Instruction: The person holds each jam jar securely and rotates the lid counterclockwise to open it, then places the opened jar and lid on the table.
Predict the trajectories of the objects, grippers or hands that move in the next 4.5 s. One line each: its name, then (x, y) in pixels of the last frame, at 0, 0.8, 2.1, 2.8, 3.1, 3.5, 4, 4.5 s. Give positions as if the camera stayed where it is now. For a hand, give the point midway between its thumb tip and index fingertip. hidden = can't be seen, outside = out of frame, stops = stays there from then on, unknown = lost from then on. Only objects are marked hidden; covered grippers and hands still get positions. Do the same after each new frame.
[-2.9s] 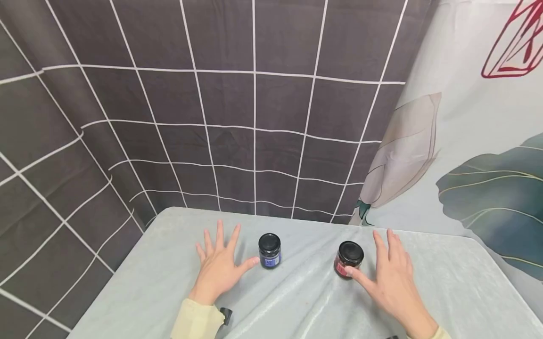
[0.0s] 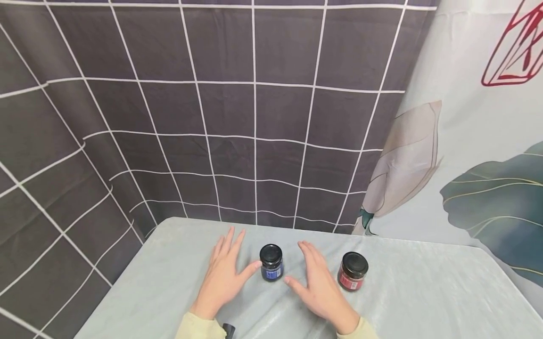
left hand: (255, 247) (267, 256) (274, 261) (277, 261) (276, 263) (275, 263) (274, 259) (272, 258)
right hand: (297, 262) (288, 255) (276, 251) unknown

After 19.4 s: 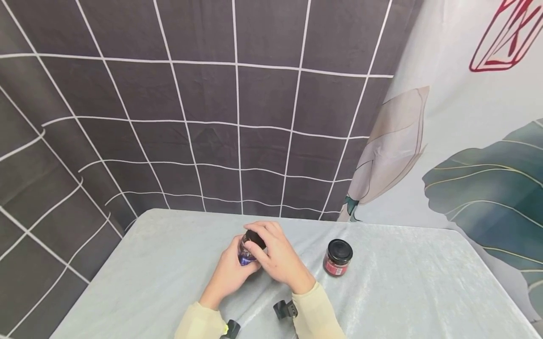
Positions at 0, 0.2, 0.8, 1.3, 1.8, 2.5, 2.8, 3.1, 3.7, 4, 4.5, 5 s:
black jar lid with white inside: (255, 239) (256, 239) (259, 237) (262, 235) (264, 233) (265, 233) (267, 232) (267, 231) (268, 233) (268, 234) (268, 237) (266, 241)
left hand: (259, 250) (259, 250) (256, 249) (254, 249) (253, 248) (252, 248) (252, 248) (251, 248) (250, 247) (249, 245) stops
right hand: (247, 236) (248, 235) (253, 232) (257, 231) (259, 230) (259, 232) (260, 230) (262, 230) (263, 231) (263, 233) (262, 237) (262, 241)

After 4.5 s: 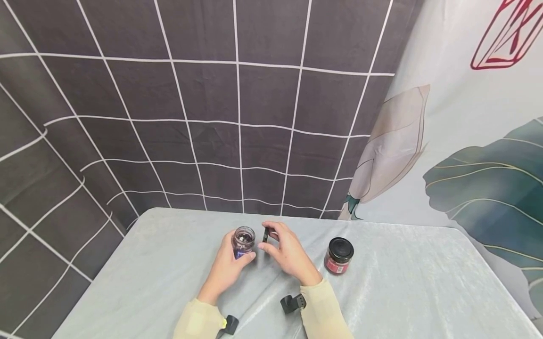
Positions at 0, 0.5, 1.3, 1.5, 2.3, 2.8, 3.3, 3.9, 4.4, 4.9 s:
black jar lid with white inside: (269, 235) (267, 240) (264, 244) (264, 244) (266, 245) (266, 246) (266, 248) (266, 251) stops
right hand: (263, 236) (263, 239) (262, 245) (263, 244) (266, 244) (265, 245) (265, 249) (265, 250) stops

